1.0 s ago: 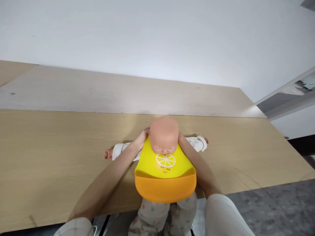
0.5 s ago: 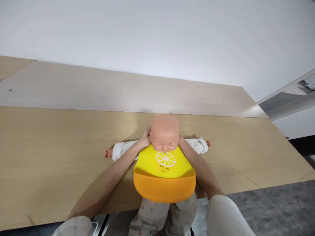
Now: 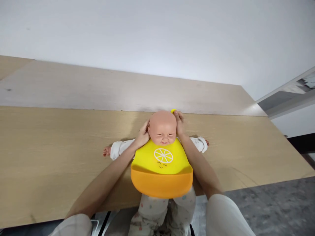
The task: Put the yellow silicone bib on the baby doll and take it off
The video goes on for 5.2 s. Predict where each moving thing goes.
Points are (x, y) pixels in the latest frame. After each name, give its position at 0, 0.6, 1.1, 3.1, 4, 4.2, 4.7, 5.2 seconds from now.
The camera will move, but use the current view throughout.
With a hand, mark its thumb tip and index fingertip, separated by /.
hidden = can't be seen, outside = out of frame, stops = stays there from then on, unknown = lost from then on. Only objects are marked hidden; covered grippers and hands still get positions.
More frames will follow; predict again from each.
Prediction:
yellow silicone bib with orange pocket: (162, 166) (159, 160) (160, 161) (160, 160) (157, 165) (159, 169) (223, 138) (223, 142)
left hand: (156, 127)/(154, 118) (150, 129)/(154, 120) (152, 127)/(153, 117) (148, 130)/(151, 118) (157, 147)/(168, 141) (161, 166)/(184, 161) (159, 176)/(179, 183) (144, 181)/(143, 185)
right hand: (175, 111)/(171, 116) (171, 113)/(173, 122) (174, 111)/(171, 117) (174, 113)/(170, 116) (156, 148)/(161, 133) (158, 161)/(160, 158) (244, 133)/(250, 137) (260, 143)/(274, 143)

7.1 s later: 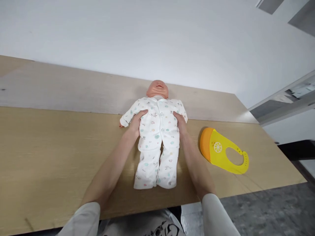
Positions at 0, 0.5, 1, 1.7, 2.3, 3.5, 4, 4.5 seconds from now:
baby doll in white pajamas: (159, 126) (156, 111) (156, 114) (154, 114) (154, 115) (155, 117) (154, 119) (153, 119)
left hand: (149, 111)/(149, 112) (147, 100)/(142, 102) unknown
right hand: (173, 112)/(171, 113) (170, 102)/(171, 105) (169, 105)/(171, 110) (168, 107)/(169, 111) (168, 107)/(169, 112) (167, 110)/(168, 113) (165, 110)/(167, 115) unknown

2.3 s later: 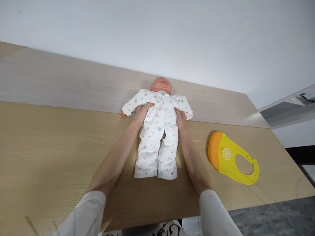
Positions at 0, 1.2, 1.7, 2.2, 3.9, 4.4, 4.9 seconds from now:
left hand: (154, 104)/(149, 106) (153, 106)/(149, 108) (152, 108)/(146, 108) (147, 110)/(143, 108) (168, 178)/(173, 176) (189, 220)/(190, 221) (194, 200)/(204, 204)

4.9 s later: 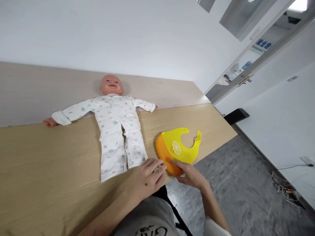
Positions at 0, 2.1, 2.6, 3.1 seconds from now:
yellow silicone bib with orange pocket: hidden (121, 121) (120, 120) (101, 97)
left hand: (159, 169)/(167, 168) (103, 89)/(99, 89) (95, 84)/(92, 89) (65, 44)/(66, 51)

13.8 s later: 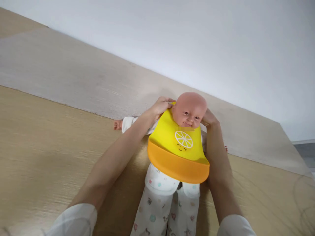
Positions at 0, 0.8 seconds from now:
yellow silicone bib with orange pocket: (181, 146) (177, 140)
left hand: (174, 109)/(178, 107) (169, 111)/(171, 110)
right hand: (189, 109)/(189, 109) (191, 114)/(190, 116)

